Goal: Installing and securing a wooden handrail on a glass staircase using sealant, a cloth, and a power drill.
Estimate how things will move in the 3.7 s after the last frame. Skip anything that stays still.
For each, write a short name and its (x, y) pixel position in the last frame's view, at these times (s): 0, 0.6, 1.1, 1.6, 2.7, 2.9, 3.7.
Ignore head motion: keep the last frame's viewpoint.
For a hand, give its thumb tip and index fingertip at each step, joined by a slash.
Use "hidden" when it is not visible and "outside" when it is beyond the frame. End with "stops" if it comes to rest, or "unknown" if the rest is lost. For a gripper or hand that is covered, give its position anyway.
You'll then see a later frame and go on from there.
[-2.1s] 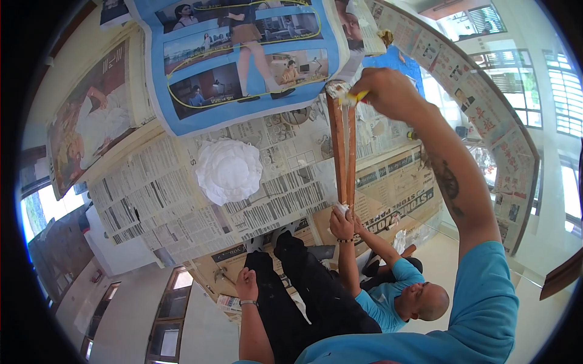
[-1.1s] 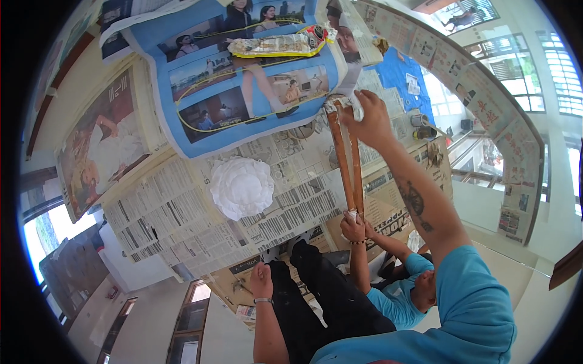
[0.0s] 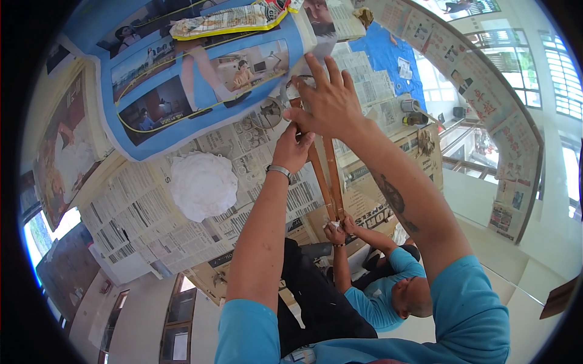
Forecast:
grooved wooden handrail piece: (322, 164) (324, 160) (326, 149) (320, 152) (316, 161) (325, 166) (361, 162)
left hand: (315, 134)/(305, 125) (313, 134)/(306, 132) (318, 129)/(308, 124) (316, 132)/(306, 130) (310, 133)/(300, 126) (318, 135)/(307, 130) (329, 121)/(316, 119)
right hand: (288, 114)/(298, 78) (290, 120)/(296, 81) (298, 99)/(303, 69) (310, 115)/(319, 78) (300, 106)/(303, 71) (304, 112)/(310, 78) (349, 224)/(358, 214)

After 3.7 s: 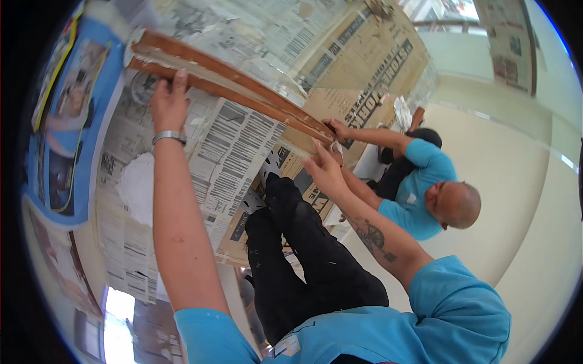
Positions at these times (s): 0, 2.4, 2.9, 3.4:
right hand: (304, 159)/(313, 138) (314, 128)/(317, 120) (319, 135)/(303, 112) (351, 143)/(349, 140)

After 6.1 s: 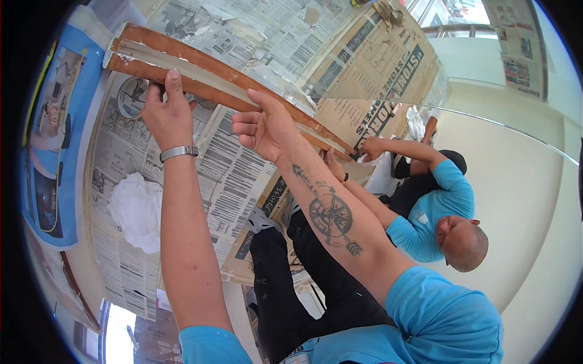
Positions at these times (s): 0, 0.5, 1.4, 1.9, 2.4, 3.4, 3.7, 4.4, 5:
grooved wooden handrail piece: (228, 89) (245, 88) (245, 105) (246, 108) (239, 103) (244, 103) (247, 99) (242, 95) (242, 95)
clean white cloth: (138, 211) (138, 211) (138, 211) (138, 211) (138, 211) (138, 211) (138, 211) (138, 211) (158, 230)
left hand: (176, 67)/(173, 73) (164, 105)/(165, 96) (150, 138)/(132, 121) (148, 118)/(141, 108) (144, 115)/(132, 106) (148, 106)/(139, 97) (152, 99)/(141, 92) (160, 141)/(146, 132) (160, 267)/(169, 267)
right hand: (254, 92)/(243, 106) (157, 58)/(129, 109) (56, 134)/(80, 76) (94, 162)/(95, 88) (89, 127)/(83, 75) (122, 106)/(100, 52) (134, 109)/(113, 49) (89, 114)/(103, 74) (186, 281)/(154, 249)

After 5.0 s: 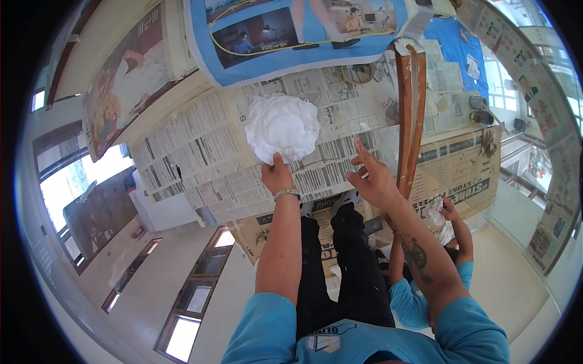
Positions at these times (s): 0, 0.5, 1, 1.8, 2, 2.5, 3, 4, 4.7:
grooved wooden handrail piece: (411, 123) (411, 123) (411, 123) (411, 123) (411, 123) (411, 123) (411, 123) (411, 123) (430, 124)
clean white cloth: (281, 128) (267, 141) (364, 242) (425, 275) (428, 282) (402, 225) (272, 120) (301, 112) (301, 112)
stained white rag: (436, 213) (436, 213) (436, 213) (436, 213) (436, 213) (463, 251) (421, 233) (418, 59) (410, 84)
left hand: (276, 152)/(275, 159) (244, 160)/(253, 152) (376, 221)/(403, 211) (420, 258)/(422, 248) (420, 261)/(425, 255) (398, 205)/(405, 196) (228, 107)/(232, 109) (416, 79)/(405, 74) (415, 71)/(410, 65)
right hand: (351, 175)/(358, 139) (342, 189)/(371, 149) (382, 259)/(382, 220) (433, 294)/(420, 286) (432, 300)/(420, 296) (461, 278)/(472, 275) (427, 238)/(435, 228) (458, 76)/(457, 57) (440, 95)/(437, 79)

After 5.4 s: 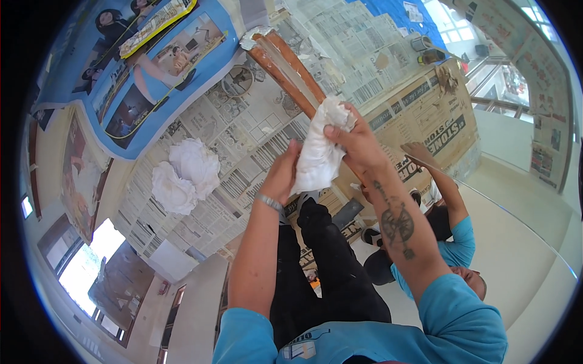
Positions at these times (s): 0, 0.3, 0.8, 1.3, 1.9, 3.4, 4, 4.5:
grooved wooden handrail piece: (301, 84) (301, 84) (301, 84) (301, 84) (298, 117) (315, 114) (323, 125) (308, 107)
stained white rag: (322, 146) (305, 166) (283, 118) (280, 48) (283, 62) (318, 103) (283, 73) (299, 110)
left hand: (296, 142)/(307, 145) (290, 155)/(296, 152) (272, 128)/(270, 118) (262, 93)/(252, 85) (276, 83)/(268, 80) (263, 77)/(284, 70) (263, 74)/(286, 63) (266, 74)/(292, 69)
right hand: (321, 133)/(320, 107) (306, 174)/(300, 149) (276, 137)/(284, 101) (277, 57)/(283, 39) (281, 63)/(275, 54) (325, 108)/(322, 102) (280, 77)/(281, 69) (305, 113)/(301, 105)

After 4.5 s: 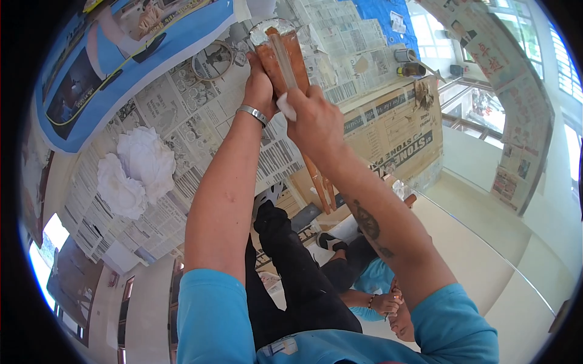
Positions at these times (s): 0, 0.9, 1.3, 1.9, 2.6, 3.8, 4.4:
grooved wooden handrail piece: (296, 105) (309, 126) (312, 126) (324, 126) (304, 115) (510, 328) (567, 263)
stained white rag: (286, 106) (315, 173) (325, 223) (226, 229) (199, 184) (199, 184) hidden
left hand: (250, 51)/(283, 52) (285, 48)/(302, 50) (275, 44)/(296, 45) (227, 212)/(230, 205) (192, 224)/(178, 207) (486, 356)/(503, 344) (561, 274)/(561, 259)
right hand: (294, 113)/(292, 102) (317, 180)/(319, 173) (323, 229)/(333, 221) (271, 211)/(268, 208) (299, 139)/(324, 113) (506, 357)/(510, 347) unknown

